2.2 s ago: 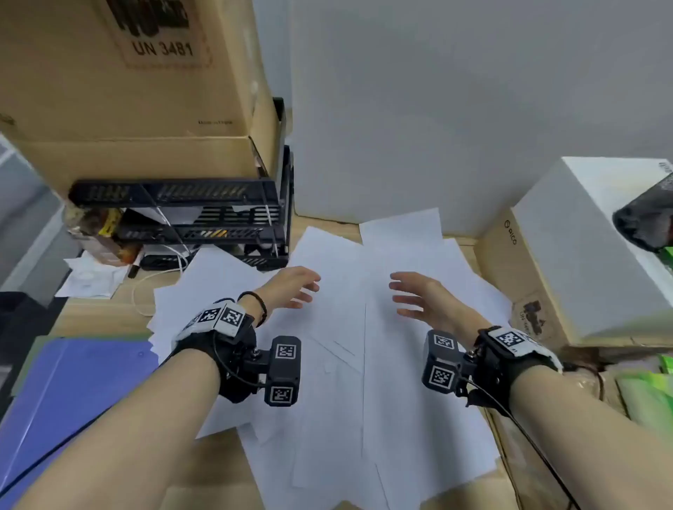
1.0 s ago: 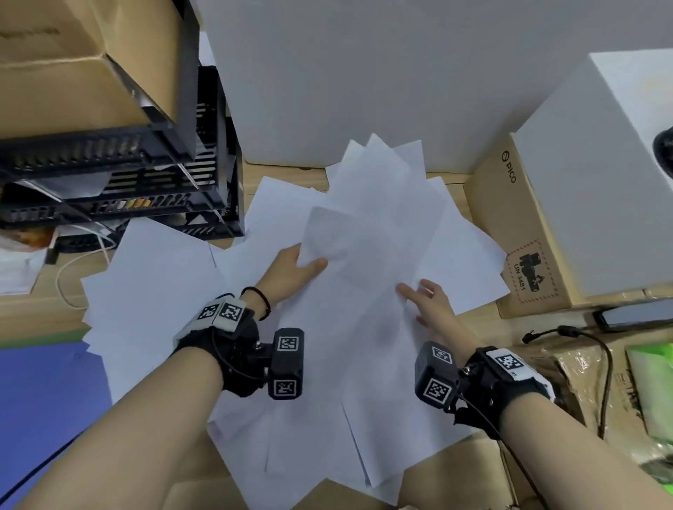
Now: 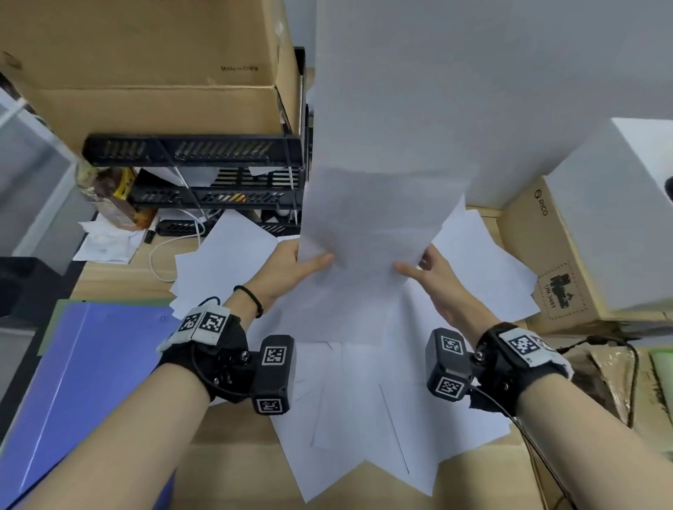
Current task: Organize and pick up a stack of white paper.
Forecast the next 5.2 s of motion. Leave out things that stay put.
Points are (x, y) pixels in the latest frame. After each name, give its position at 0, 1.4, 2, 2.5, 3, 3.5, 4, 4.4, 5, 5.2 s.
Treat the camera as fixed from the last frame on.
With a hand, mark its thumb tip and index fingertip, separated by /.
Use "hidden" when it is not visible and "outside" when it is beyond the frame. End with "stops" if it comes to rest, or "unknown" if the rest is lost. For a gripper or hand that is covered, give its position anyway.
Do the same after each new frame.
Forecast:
stack of white paper: (368, 252) (362, 285) (398, 358) (342, 333) (339, 355) (320, 365) (312, 376) (298, 375) (356, 362) (377, 386)
fanned bunch of white sheets: (226, 268) (226, 268) (226, 268) (237, 304) (238, 294) (228, 302) (219, 293) (189, 286) (387, 148) (383, 183)
left hand: (332, 254)/(336, 244) (328, 290)/(326, 276) (283, 318)/(289, 315) (234, 318)/(189, 318) (254, 315)/(237, 309) (199, 299)/(191, 302) (209, 272)/(210, 276) (188, 250)/(191, 262) (317, 155)/(322, 134) (280, 163)/(277, 146)
right hand: (394, 262)/(406, 239) (394, 299)/(385, 292) (441, 352)/(436, 356) (379, 322)/(381, 326) (379, 349)/(371, 352) (359, 359)/(350, 360) (353, 367)/(344, 366) (337, 367)/(329, 364) (407, 356)/(397, 351) (431, 361)/(425, 361)

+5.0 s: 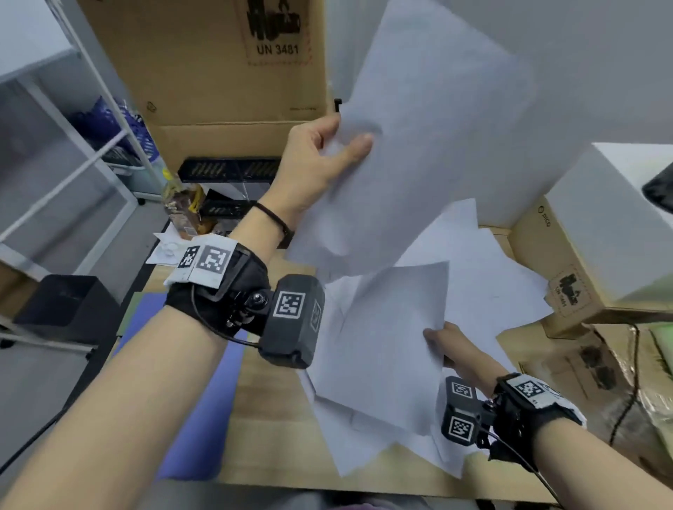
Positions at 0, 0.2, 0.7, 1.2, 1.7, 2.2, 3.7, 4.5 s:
stack of white paper: (384, 342) (403, 364) (423, 354) (390, 315) (406, 344) (374, 367) (401, 238) (397, 286)
fanned bunch of white sheets: (410, 142) (414, 179) (376, 318) (381, 289) hidden hidden hidden hidden
left hand: (367, 142)/(370, 130) (334, 162)/(331, 152) (317, 303)/(320, 289) (327, 279)/(327, 266) (375, 308)/(374, 293) (292, 336)/(284, 331) (346, 217)/(349, 214) (360, 286)/(358, 263)
right hand: (429, 337)/(420, 334) (451, 342)/(446, 342) (466, 352)/(458, 347) (454, 328)/(442, 323) (433, 338)/(428, 335) (437, 355)/(432, 353) (426, 254)/(427, 239) (437, 301)/(435, 285)

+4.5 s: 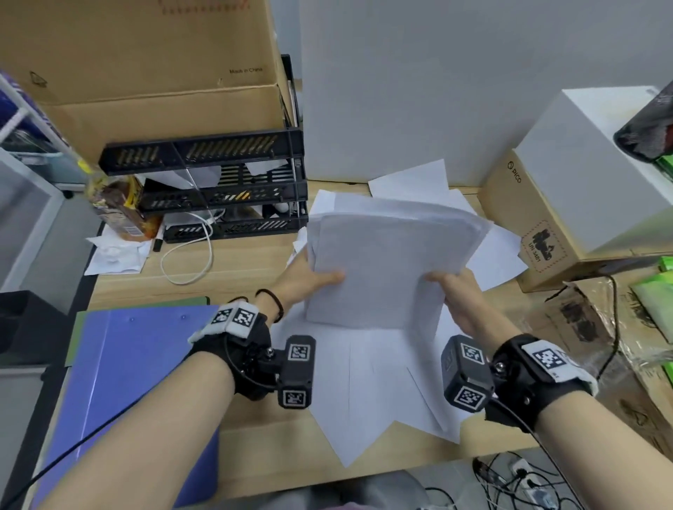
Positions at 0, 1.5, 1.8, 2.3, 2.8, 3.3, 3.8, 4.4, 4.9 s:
stack of white paper: (384, 268) (416, 269) (419, 255) (426, 239) (401, 318) (370, 372) (332, 380) (359, 345) (367, 351)
left hand: (345, 275)/(339, 248) (365, 271)/(363, 249) (376, 265)/(378, 246) (388, 248)/(386, 233) (360, 311)/(364, 297) (340, 317)/(325, 298) (260, 354)/(258, 345) (305, 361)/(295, 339) (311, 374)/(304, 346)
right hand: (425, 278)/(422, 261) (459, 286)/(452, 268) (455, 273)/(445, 255) (468, 256)/(457, 249) (436, 302)/(425, 289) (394, 341)/(397, 341) (408, 358)/(399, 349) (436, 341)/(419, 322) (440, 337)/(427, 322)

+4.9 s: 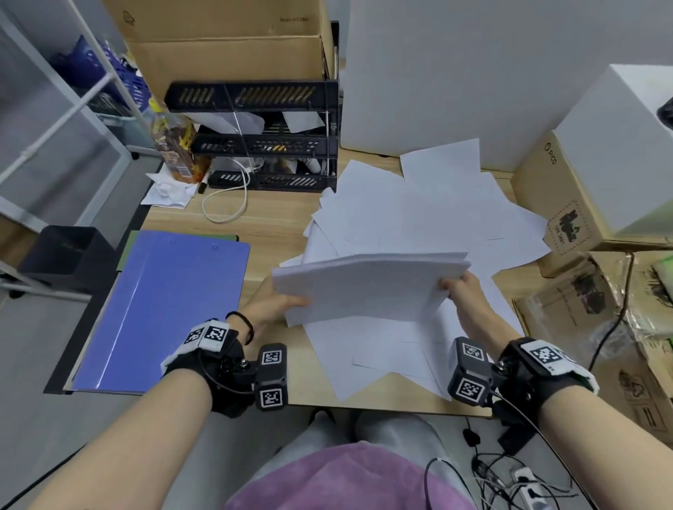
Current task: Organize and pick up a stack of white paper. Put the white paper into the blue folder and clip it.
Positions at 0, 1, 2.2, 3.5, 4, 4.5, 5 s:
stack of white paper: (368, 289) (378, 273) (361, 257) (220, 304) (340, 245) (476, 252) (400, 220)
blue folder: (160, 310) (160, 310) (160, 310) (145, 303) (280, 282) (413, 314) (446, 325)
left hand: (314, 298)/(312, 274) (315, 237)/(305, 201) (325, 244)/(327, 244) (128, 296)/(128, 314) (262, 245)/(262, 254) (407, 259)/(391, 251) (337, 278)/(349, 275)
right hand: (440, 288)/(430, 273) (437, 231)/(433, 238) (386, 237)/(373, 240) (243, 286)/(242, 295) (371, 231)/(367, 236) (514, 246)/(510, 242) (432, 203)/(424, 199)

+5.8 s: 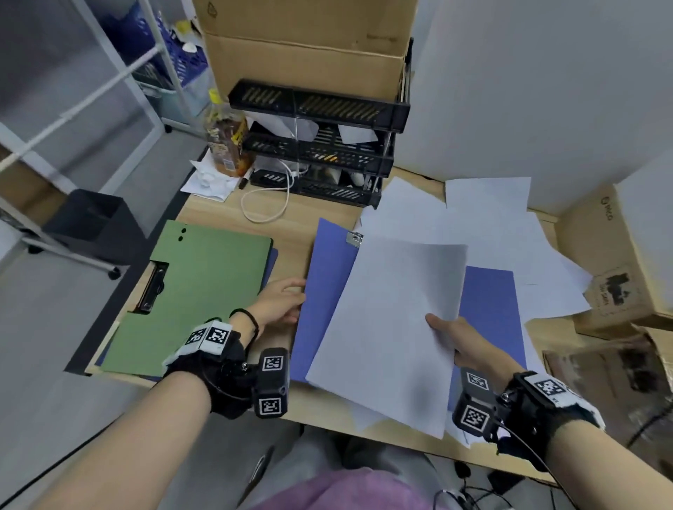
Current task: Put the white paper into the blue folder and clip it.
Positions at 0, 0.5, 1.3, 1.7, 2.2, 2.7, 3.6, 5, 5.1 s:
stack of white paper: (391, 328) (414, 344) (516, 339) (503, 322) (490, 315) (490, 324) (500, 320) (486, 318) (486, 319)
blue folder: (352, 310) (371, 319) (399, 327) stops
left hand: (309, 293)/(311, 283) (291, 303)/(299, 294) (415, 297)/(415, 286) (416, 293)/(416, 289) (425, 283)/(427, 292) (421, 286)/(422, 289) (412, 284)/(417, 282) (428, 325)/(425, 316) (426, 336)/(422, 325)
right hand: (426, 316)/(417, 317) (443, 337)/(436, 341) (531, 342)/(523, 343) (507, 331)/(510, 334) (496, 324)/(495, 325) (498, 328)/(489, 327) (505, 324)/(497, 323) (493, 323)/(484, 322) (492, 325)/(484, 324)

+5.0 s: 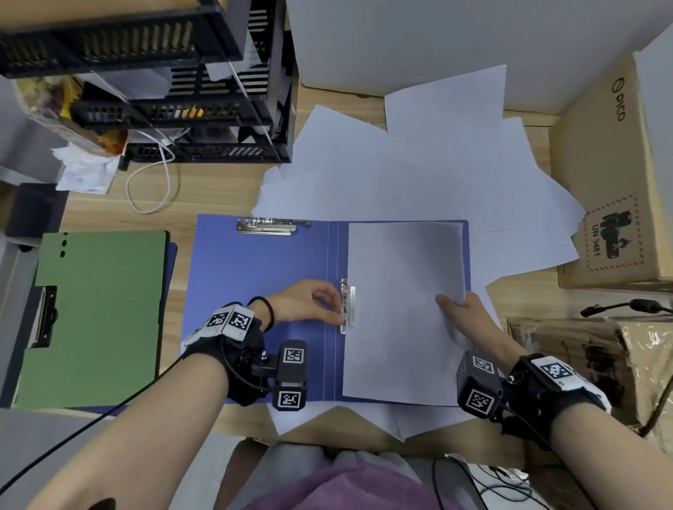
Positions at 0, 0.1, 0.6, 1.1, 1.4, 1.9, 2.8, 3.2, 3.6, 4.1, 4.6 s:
stack of white paper: (405, 312) (405, 313) (403, 310) (385, 317) stops
blue folder: (328, 311) (328, 311) (328, 311) (328, 311) (331, 306) (305, 323) (317, 322) (306, 320) (278, 331) (265, 341) (313, 359)
few loose white sheets: hidden hidden hidden hidden hidden hidden (265, 285) (273, 274) (189, 236) (68, 206) (287, 272)
left hand: (344, 319)/(341, 308) (344, 331)/(340, 318) (346, 338)/(330, 314) (279, 283)/(280, 287) (204, 304)/(190, 295) (214, 302)/(231, 290) (238, 275)/(241, 280) (261, 265)/(268, 263) (165, 252)/(162, 229) (28, 257)/(17, 215) (254, 277)/(216, 248)
right hand: (441, 295)/(431, 293) (440, 297)/(431, 295) (441, 296)/(434, 290) (448, 287)/(441, 278) (357, 308)/(352, 304) (334, 321)/(332, 313) (281, 275)/(275, 222) (261, 270)/(262, 228) (201, 272)/(242, 222) (188, 290)/(221, 265) (345, 295)/(342, 288)

